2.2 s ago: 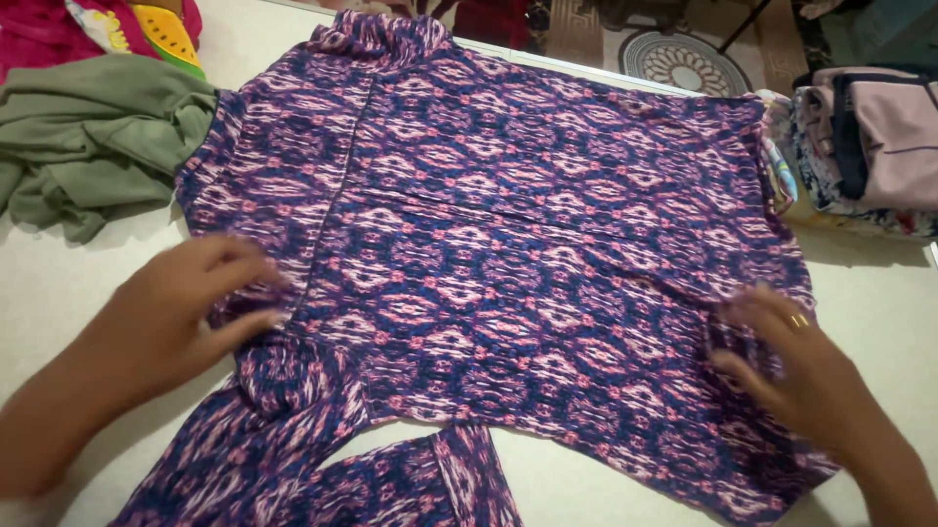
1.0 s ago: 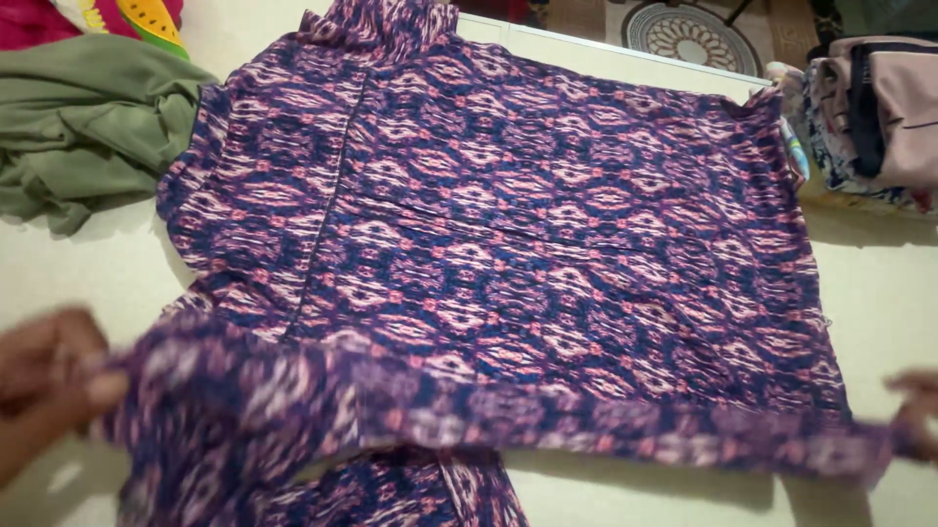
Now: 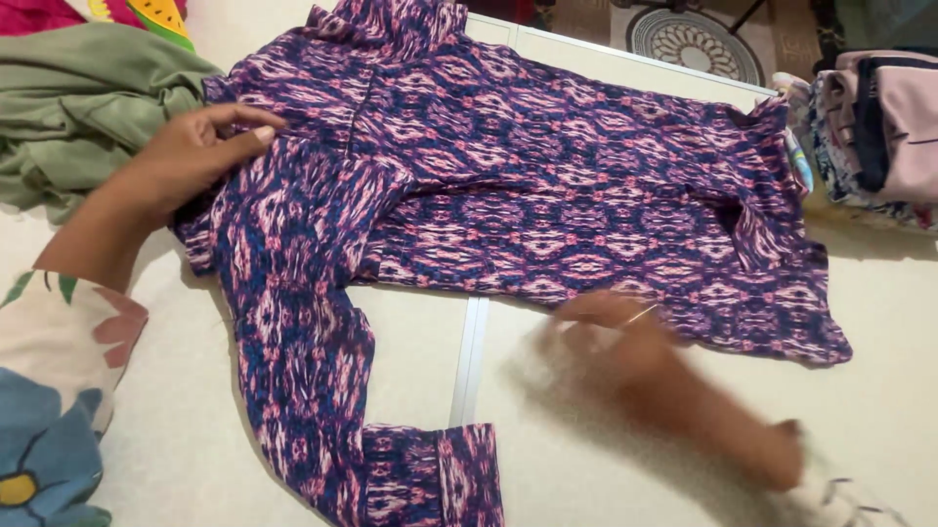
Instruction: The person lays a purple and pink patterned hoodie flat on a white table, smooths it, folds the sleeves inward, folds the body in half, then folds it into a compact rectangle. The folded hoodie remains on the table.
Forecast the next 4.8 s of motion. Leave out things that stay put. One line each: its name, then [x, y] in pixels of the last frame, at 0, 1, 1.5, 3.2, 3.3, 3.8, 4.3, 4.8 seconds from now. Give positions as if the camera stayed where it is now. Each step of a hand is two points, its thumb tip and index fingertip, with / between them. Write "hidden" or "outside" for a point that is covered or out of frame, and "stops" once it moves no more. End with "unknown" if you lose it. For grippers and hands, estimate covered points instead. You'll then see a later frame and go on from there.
purple and pink patterned hoodie: [491, 198] [496, 184] [498, 186] [510, 185] [512, 184] [507, 185] [510, 183] [494, 207]
left hand: [268, 141]/[284, 129] [287, 182]/[288, 133] [271, 153]/[266, 140] [293, 146]/[295, 143] [303, 160]/[300, 156] [288, 156]/[290, 167] [328, 144]/[339, 102] [360, 263]/[366, 199]
right hand: [552, 359]/[560, 333] [740, 170]/[725, 185] [755, 170]/[776, 134] [841, 168]/[826, 163] [779, 200]/[781, 195] [757, 220]/[761, 207] [733, 211]/[743, 175] [689, 270]/[690, 221]

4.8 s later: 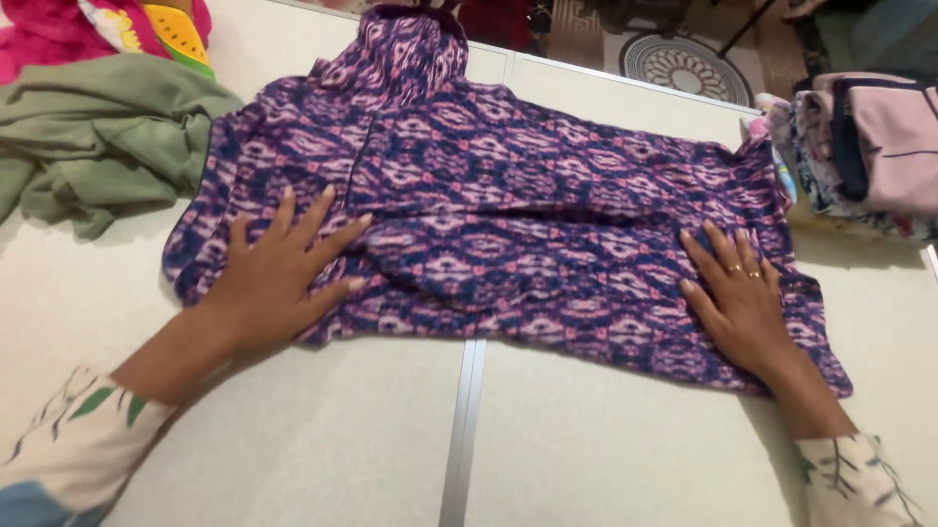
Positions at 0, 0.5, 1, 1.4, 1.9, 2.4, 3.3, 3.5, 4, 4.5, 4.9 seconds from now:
purple and pink patterned hoodie: [491, 227] [485, 276] [481, 273] [480, 271] [480, 271] [480, 271] [480, 271] [479, 286] [469, 287] [457, 272] [460, 305]
left hand: [358, 284]/[364, 219] [352, 355]/[359, 279] [515, 349]/[528, 272] [511, 352]/[526, 281] [511, 355]/[527, 283] [510, 356]/[525, 281] [446, 169]/[475, 159] [403, 63]/[408, 32] [374, 39]/[360, 39] [151, 101]/[140, 110] [244, 242]/[239, 253]
right hand: [686, 288]/[687, 238] [702, 340]/[700, 284] [558, 327]/[550, 265] [695, 288]/[697, 241] [619, 284]/[619, 220] [563, 277]/[550, 225] [659, 208]/[662, 170] [715, 215]/[702, 176] [740, 217]/[742, 196] [794, 257]/[776, 235] [708, 333]/[711, 268]

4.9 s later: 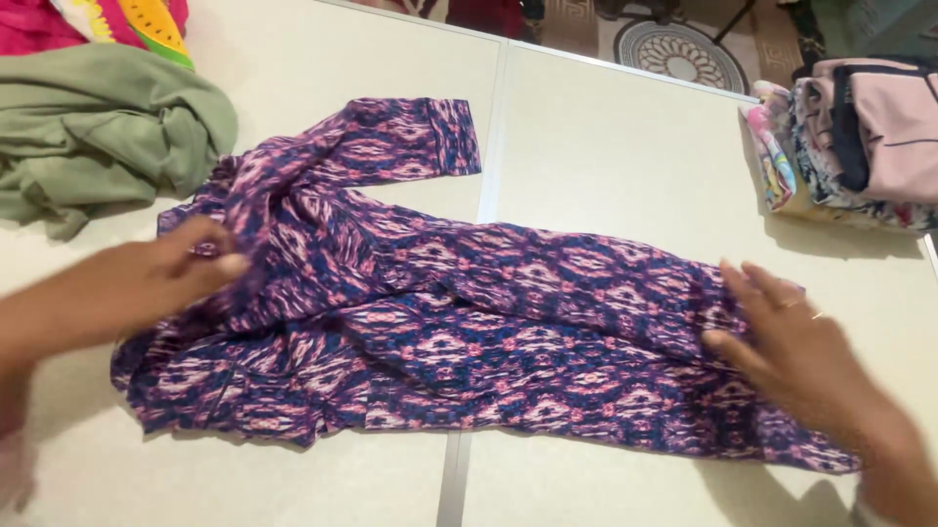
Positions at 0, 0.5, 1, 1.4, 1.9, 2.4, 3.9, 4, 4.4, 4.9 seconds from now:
purple and pink patterned hoodie: [462, 315] [489, 302] [491, 302] [489, 303] [473, 302] [493, 302] stops
left hand: [231, 256]/[226, 265] [317, 250]/[288, 204] [292, 288]/[261, 218] [298, 293]/[277, 220] [247, 287]/[240, 186] [281, 286]/[308, 259] [354, 283]/[358, 197] [359, 305]/[374, 213] [345, 292]/[360, 284] [296, 360]/[307, 353]
right hand: [714, 336]/[717, 268] [675, 289]/[687, 236] [557, 231]/[546, 180] [439, 165]/[443, 124] [712, 95]/[720, 74] [821, 251]/[810, 276] [765, 282]/[774, 282] [737, 281]/[748, 284] [733, 284]/[760, 270] [802, 279]/[812, 260]

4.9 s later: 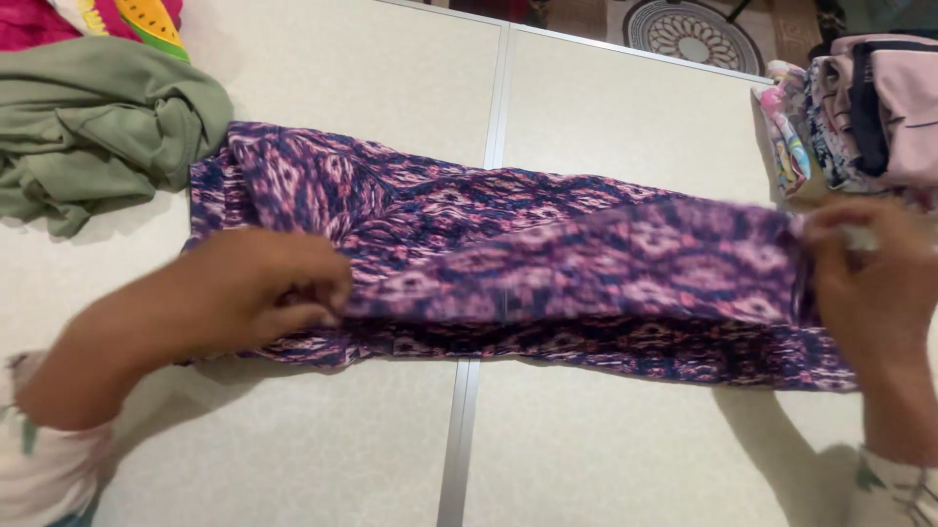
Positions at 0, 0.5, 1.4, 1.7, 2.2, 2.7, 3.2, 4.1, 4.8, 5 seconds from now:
left hand: [313, 316]/[324, 308] [419, 269]/[433, 208] [497, 291]/[497, 218] [497, 294]/[496, 219] [492, 295]/[493, 219] stops
right hand: [814, 241]/[824, 221] [754, 271]/[762, 235] [506, 309]/[503, 241] [568, 271]/[566, 215] [706, 255]/[720, 209] [707, 254]/[717, 208] [704, 252]/[714, 206] [695, 264]/[679, 199] [603, 273]/[597, 220] [655, 247]/[665, 196]

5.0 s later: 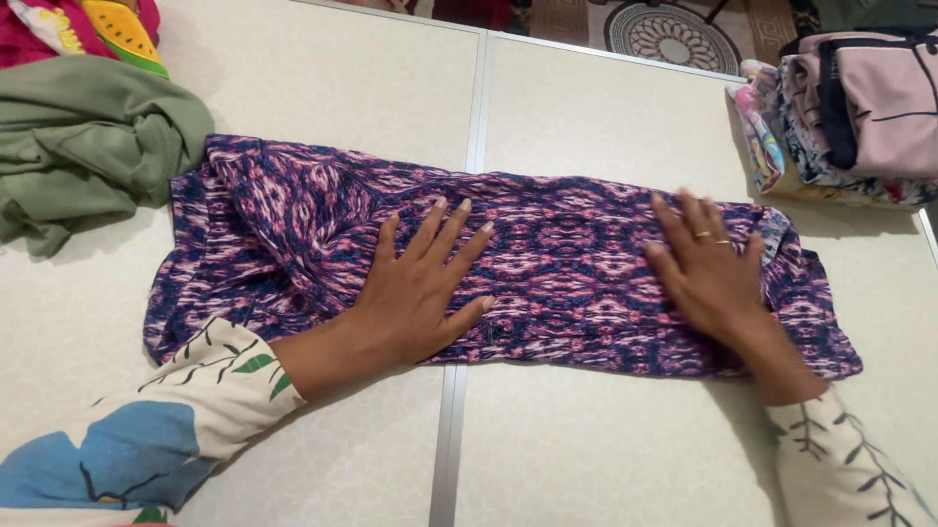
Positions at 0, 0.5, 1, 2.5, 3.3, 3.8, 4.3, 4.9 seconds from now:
purple and pink patterned hoodie: [487, 266] [487, 266] [487, 266] [485, 262] [432, 259] [441, 260] [490, 216] [495, 257]
left hand: [486, 298]/[486, 228] [489, 300]/[491, 229] [489, 299]/[491, 227] [489, 296]/[488, 225] [489, 298]/[489, 229] [380, 340]/[472, 273] [373, 162]/[355, 125] [427, 156]/[417, 105]
right hand: [647, 248]/[656, 199] [694, 233]/[722, 190] [629, 269]/[623, 218] [758, 263]/[795, 278] [631, 284]/[616, 233] [636, 286]/[642, 230] [645, 328]/[665, 304] [569, 441]/[530, 408]

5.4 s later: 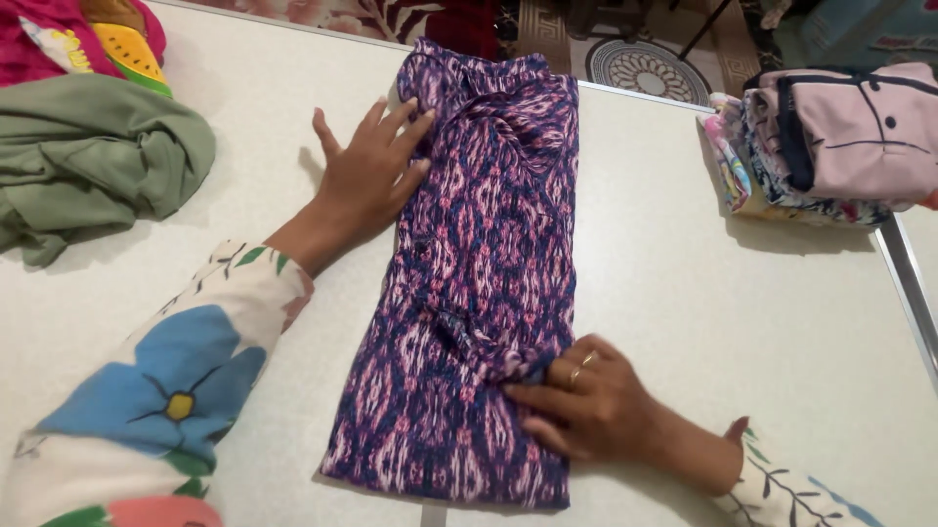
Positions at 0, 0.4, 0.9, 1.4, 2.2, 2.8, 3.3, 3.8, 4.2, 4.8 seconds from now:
purple and pink patterned hoodie: [476, 278] [478, 286] [479, 282] [474, 280] [496, 197] [500, 188] [497, 186] [485, 189] stops
left hand: [426, 164]/[431, 115] [404, 307]/[402, 312] [382, 332]/[411, 333] [389, 324]/[412, 325] [440, 281]/[427, 279] [424, 247]/[422, 174] [423, 250]/[436, 196] [409, 214]/[398, 173] [516, 262]/[513, 205] [500, 283]/[501, 228]
right hand: [518, 415]/[505, 394] [569, 425]/[520, 378] [563, 421]/[527, 372] [525, 368]/[519, 368] [563, 267]/[570, 303] [575, 259]/[589, 227] [584, 259]/[611, 203] [547, 264]/[527, 212] [540, 290]/[525, 243] [473, 265]/[462, 200]

